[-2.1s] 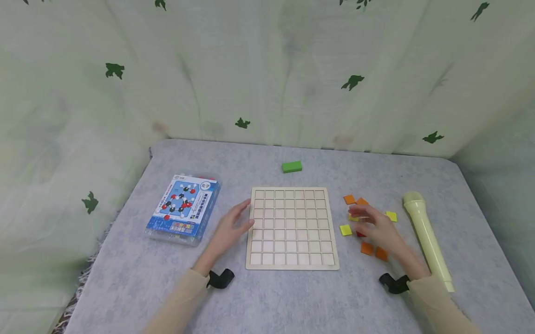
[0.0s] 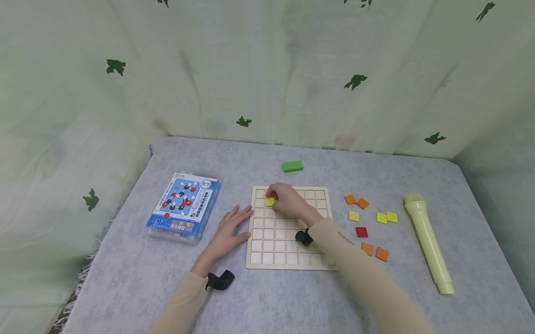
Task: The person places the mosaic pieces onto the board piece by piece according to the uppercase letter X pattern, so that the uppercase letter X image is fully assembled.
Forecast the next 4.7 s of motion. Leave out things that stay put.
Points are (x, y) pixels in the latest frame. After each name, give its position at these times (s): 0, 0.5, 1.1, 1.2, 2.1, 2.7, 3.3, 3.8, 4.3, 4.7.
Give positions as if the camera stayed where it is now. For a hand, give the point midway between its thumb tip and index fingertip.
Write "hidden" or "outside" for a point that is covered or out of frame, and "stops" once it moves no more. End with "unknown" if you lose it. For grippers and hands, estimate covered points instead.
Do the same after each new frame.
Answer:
orange square tile: (350, 199) (350, 199) (350, 199) (351, 199) (326, 199) (312, 201) stops
yellow square tile: (354, 216) (354, 216) (354, 216) (354, 216) (354, 216) (354, 216) (354, 216) (353, 214) (314, 210) (284, 212)
right hand: (263, 201) (280, 197) (345, 199) (345, 199) (318, 200) (304, 202) (346, 208) (343, 215) (305, 211) (275, 212)

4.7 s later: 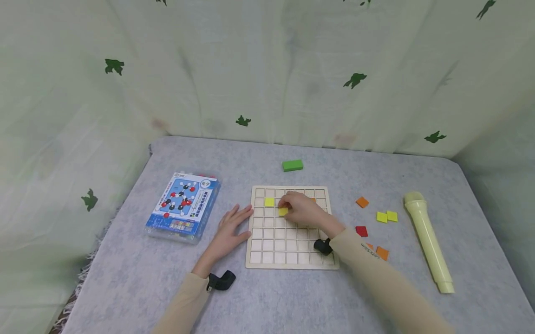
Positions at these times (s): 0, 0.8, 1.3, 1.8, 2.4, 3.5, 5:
orange square tile: (362, 201) (362, 202) (362, 202) (323, 205) (302, 211) stops
red square tile: (361, 231) (361, 231) (361, 231) (361, 231) (361, 231) (361, 230) (290, 221)
right hand: (275, 211) (324, 200) (352, 203) (314, 206) (293, 211) (353, 227) (282, 223)

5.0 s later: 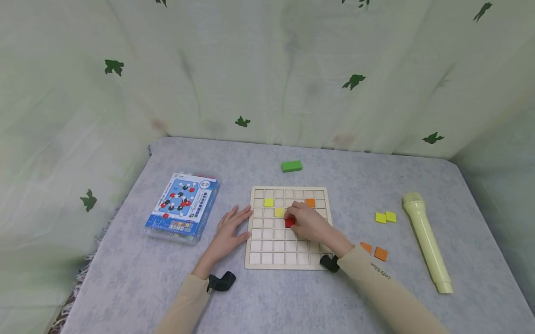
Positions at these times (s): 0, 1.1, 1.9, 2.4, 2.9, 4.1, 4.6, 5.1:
orange square tile: (366, 247) (366, 247) (355, 239) (295, 234) (279, 233) stops
yellow square tile: (380, 217) (380, 217) (380, 217) (380, 217) (380, 217) (380, 217) (342, 218) (305, 233)
right hand: (281, 223) (363, 232) (345, 240) (287, 234) (272, 233) (369, 215) (331, 218) (294, 234)

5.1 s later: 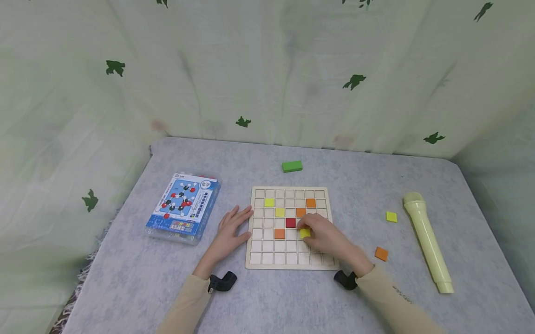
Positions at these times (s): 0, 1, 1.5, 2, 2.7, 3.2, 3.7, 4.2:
orange square tile: (381, 253) (379, 250) (378, 248) (319, 238) (268, 245) stops
yellow square tile: (391, 216) (391, 216) (391, 216) (391, 216) (391, 216) (391, 216) (384, 218) (378, 220)
right hand: (294, 234) (357, 239) (364, 247) (307, 241) (257, 247) (280, 234) (359, 214) (367, 218)

